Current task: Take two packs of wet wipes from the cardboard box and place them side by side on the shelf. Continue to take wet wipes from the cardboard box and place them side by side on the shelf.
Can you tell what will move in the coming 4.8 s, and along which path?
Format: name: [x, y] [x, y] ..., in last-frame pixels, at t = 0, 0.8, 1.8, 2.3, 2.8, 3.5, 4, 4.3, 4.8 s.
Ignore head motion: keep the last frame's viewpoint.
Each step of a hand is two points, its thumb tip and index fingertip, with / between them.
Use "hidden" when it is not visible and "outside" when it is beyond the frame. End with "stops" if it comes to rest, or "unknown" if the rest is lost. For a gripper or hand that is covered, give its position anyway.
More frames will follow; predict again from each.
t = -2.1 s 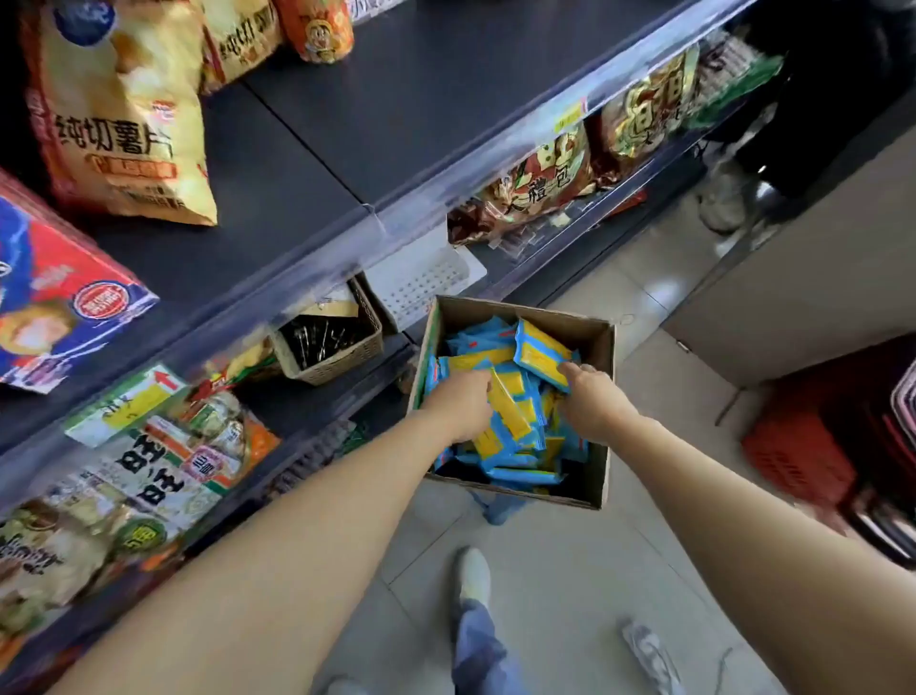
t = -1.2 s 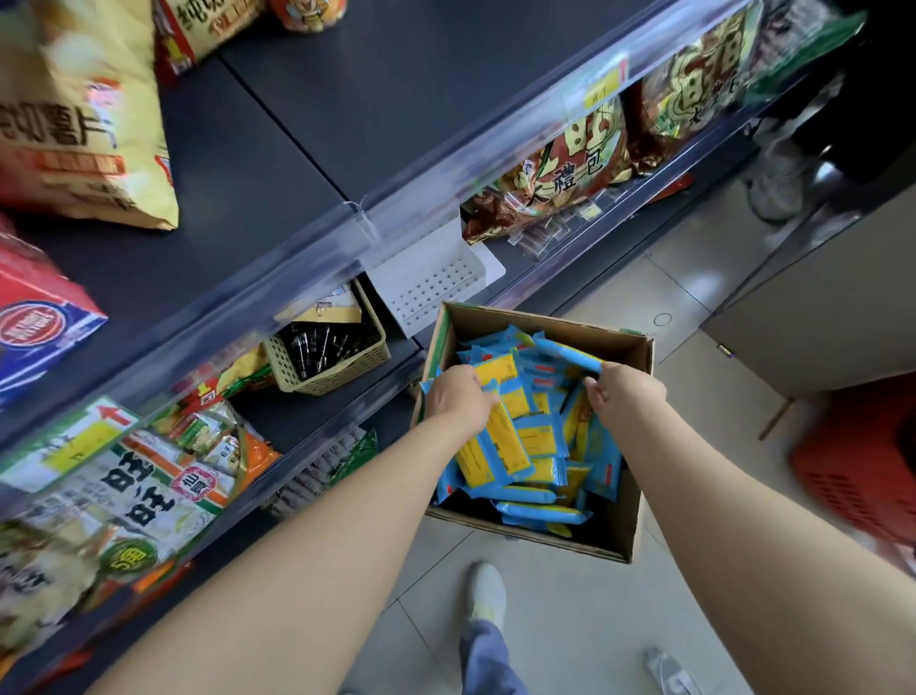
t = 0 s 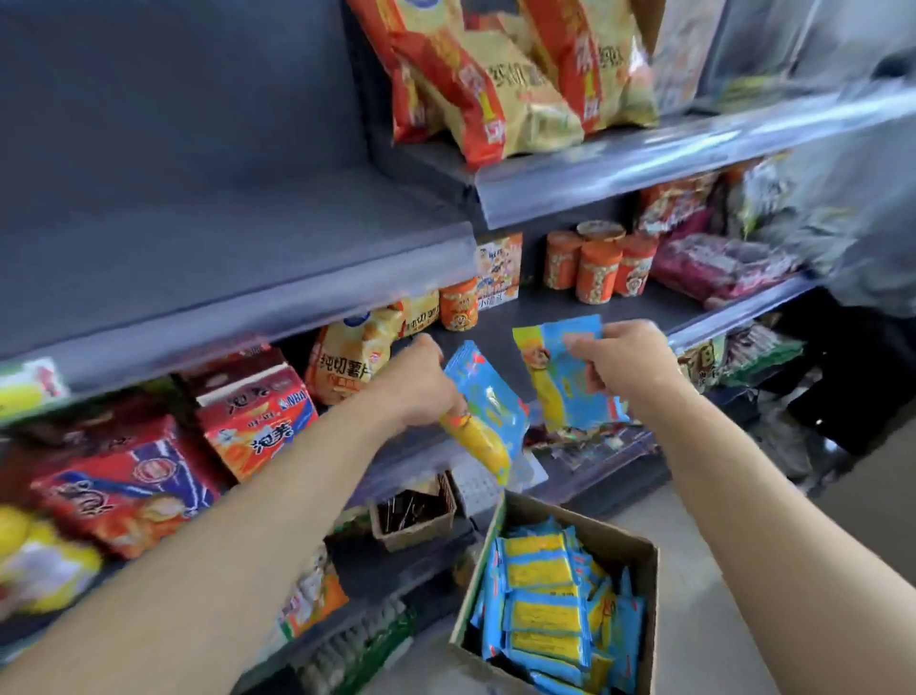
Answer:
blue and yellow wet wipes pack: [487, 411] outside outside outside outside stops
blue and yellow wet wipes pack: [568, 373] outside outside outside outside stops
left hand: [465, 407]/[449, 371] outside outside outside outside [537, 508]/[546, 509] [526, 570]/[533, 559] [535, 593]/[542, 549] [530, 569]/[539, 546]
right hand: [566, 336]/[584, 363] outside outside outside outside [610, 528]/[609, 529] [588, 620]/[585, 595] [568, 638]/[572, 586] [570, 627]/[568, 588]

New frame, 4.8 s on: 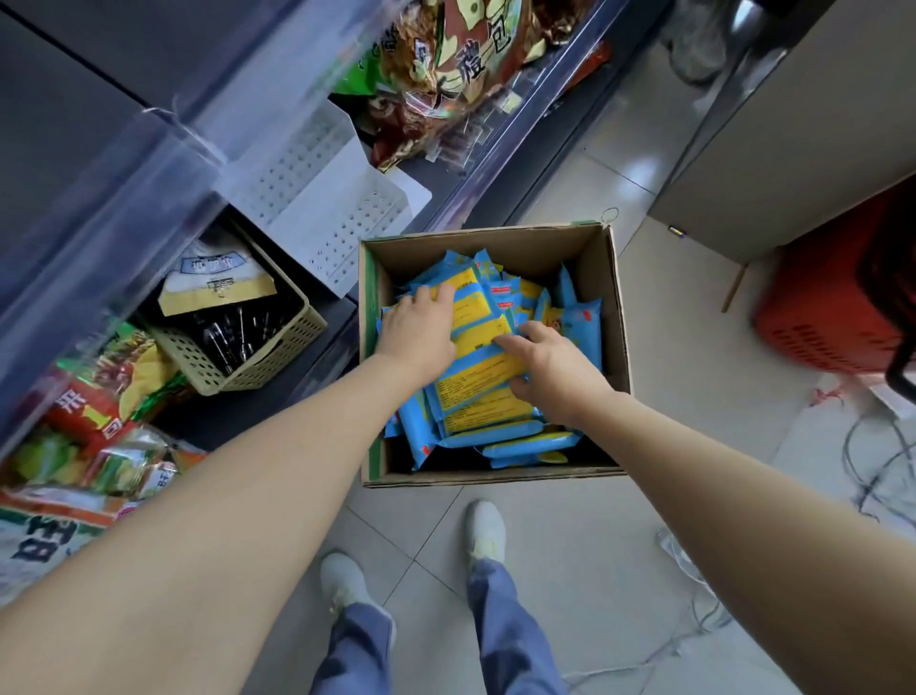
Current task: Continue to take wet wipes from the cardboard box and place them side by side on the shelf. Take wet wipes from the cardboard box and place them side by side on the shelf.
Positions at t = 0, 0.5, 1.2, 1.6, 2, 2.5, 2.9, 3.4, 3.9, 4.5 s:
blue and yellow wet wipes pack: [465, 299] [434, 248] hidden hidden hidden hidden hidden hidden hidden hidden
blue and yellow wet wipes pack: [481, 338] [521, 307] hidden hidden hidden hidden hidden hidden hidden hidden
left hand: [439, 333]/[441, 296] [398, 224]/[391, 201] unknown
right hand: [513, 376]/[498, 330] [559, 288]/[572, 303] unknown

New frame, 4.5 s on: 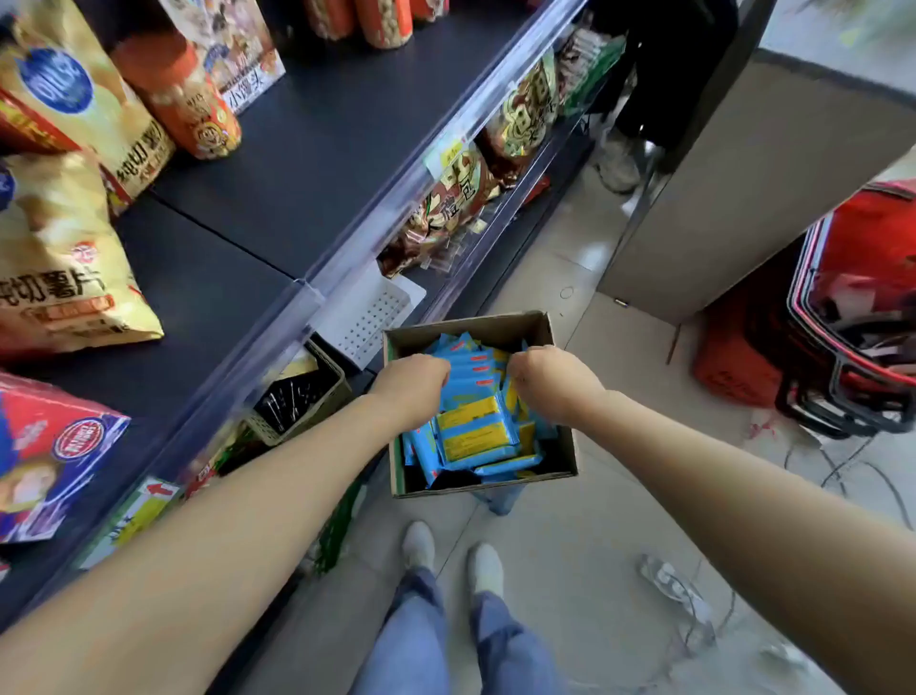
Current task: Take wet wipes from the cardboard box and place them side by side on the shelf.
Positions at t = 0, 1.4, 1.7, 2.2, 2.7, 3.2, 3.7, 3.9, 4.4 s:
blue and yellow wet wipes pack: [469, 390] [433, 380] [371, 293] hidden hidden hidden hidden hidden hidden
blue and yellow wet wipes pack: [477, 430] [498, 347] [452, 230] hidden hidden hidden hidden hidden hidden
left hand: [426, 387]/[435, 385] [419, 363]/[418, 367] [355, 256]/[369, 250] unknown
right hand: [528, 378]/[519, 377] [504, 344]/[508, 329] [474, 212]/[475, 182] unknown

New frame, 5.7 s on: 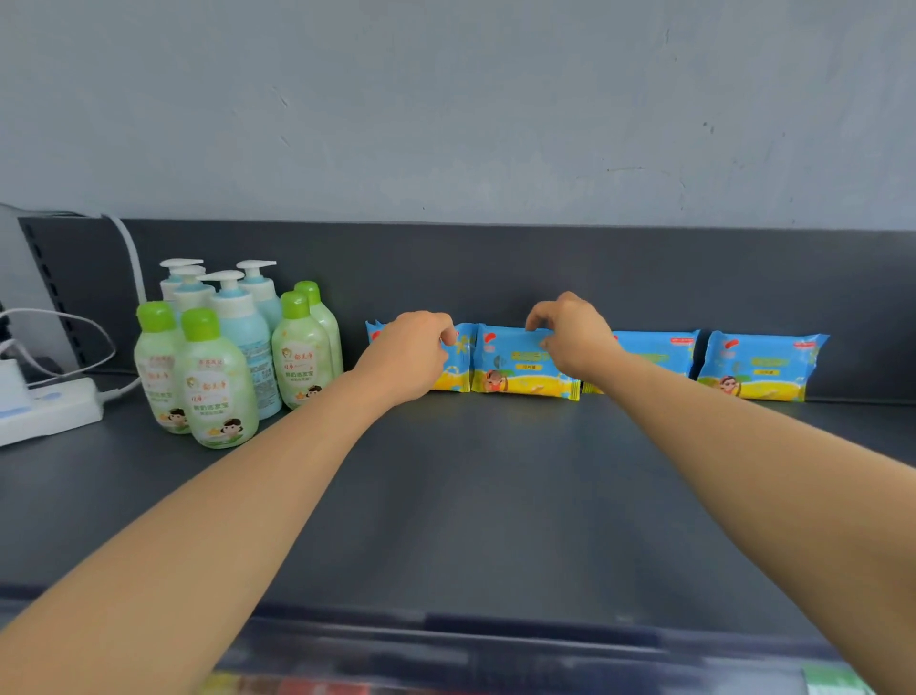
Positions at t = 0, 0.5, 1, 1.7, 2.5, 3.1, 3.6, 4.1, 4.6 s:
blue and yellow wet wipes pack: [437, 358] [435, 412] [435, 389] [428, 356] [437, 355] [435, 356] [429, 362] [444, 365] [471, 373]
left hand: [432, 341]/[448, 336] [471, 362]/[480, 348] [436, 393]/[429, 386] [432, 332]/[451, 330] [452, 329]/[446, 319] [425, 338]/[449, 318] [426, 337]/[443, 324] [459, 336]/[476, 314] [900, 470]/outside
right hand: [554, 335]/[528, 323] [566, 329]/[546, 309] [551, 333]/[530, 322] [531, 327]/[513, 324] [531, 330]/[513, 324] [539, 337]/[521, 324] [537, 334]/[518, 322] [552, 338]/[531, 325] outside/[899, 444]

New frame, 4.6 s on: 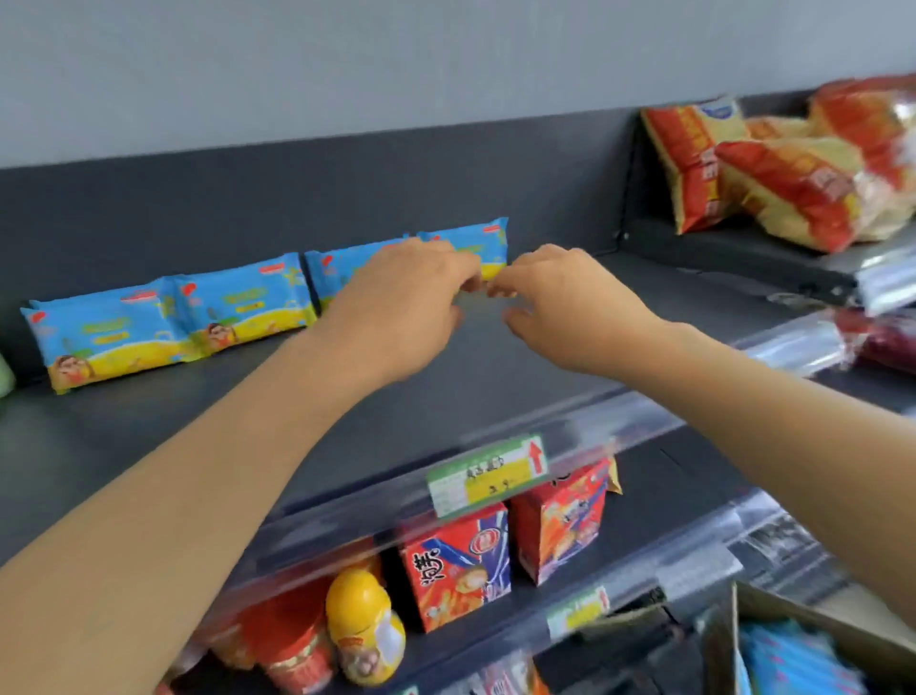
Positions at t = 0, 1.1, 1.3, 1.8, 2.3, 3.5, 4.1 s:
blue and yellow wet wipes pack: hidden outside outside outside [845, 614] [409, 249] [367, 270]
blue and yellow wet wipes pack: hidden [843, 676] [843, 676] [813, 677] [881, 650] [552, 219] [457, 253]
left hand: [461, 303]/[476, 278] [818, 664]/[822, 665] [793, 671]/[798, 664] [763, 674]/[778, 667] [782, 588]/[798, 581] [339, 240]/[358, 223] [325, 263]/[324, 237]
right hand: [508, 301]/[484, 284] outside outside/[890, 691] [860, 694]/[844, 681] [883, 636]/[883, 636] [581, 181]/[571, 179] [482, 233]/[493, 211]

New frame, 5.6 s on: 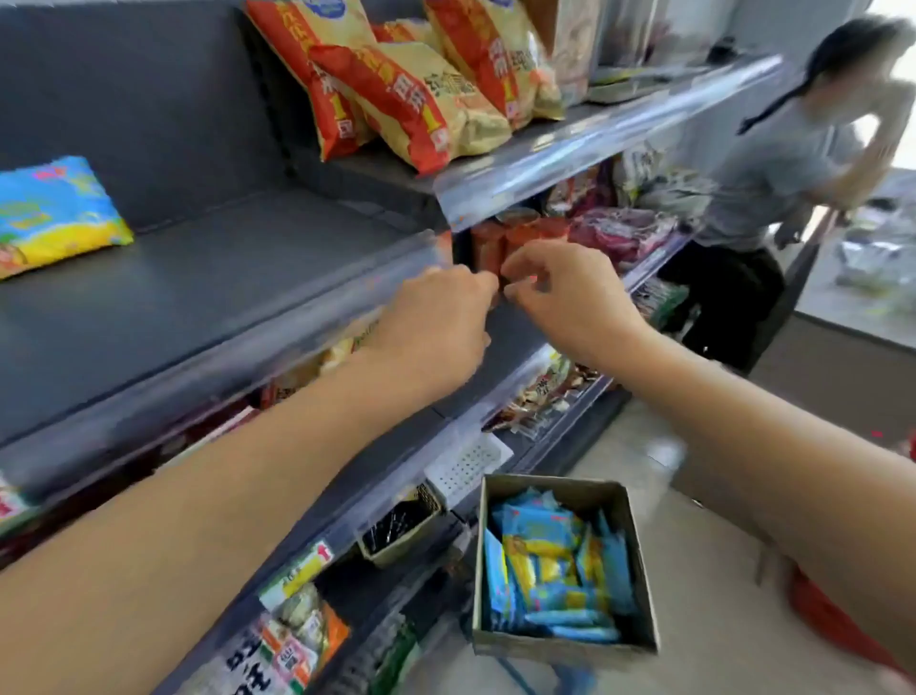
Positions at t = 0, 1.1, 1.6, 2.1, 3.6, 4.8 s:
blue and yellow wet wipes pack: [538, 527] [543, 526] [547, 524] [544, 432] outside outside
blue and yellow wet wipes pack: hidden [581, 541] [592, 531] [596, 459] [6, 215] outside
left hand: [484, 323]/[482, 299] [517, 518]/[522, 504] [520, 501]/[528, 501] [511, 417]/[520, 418] outside outside
right hand: [514, 283]/[502, 270] [583, 550]/[570, 540] [596, 541]/[592, 543] [604, 435]/[601, 439] [48, 173]/[17, 163] [48, 188]/[61, 141]

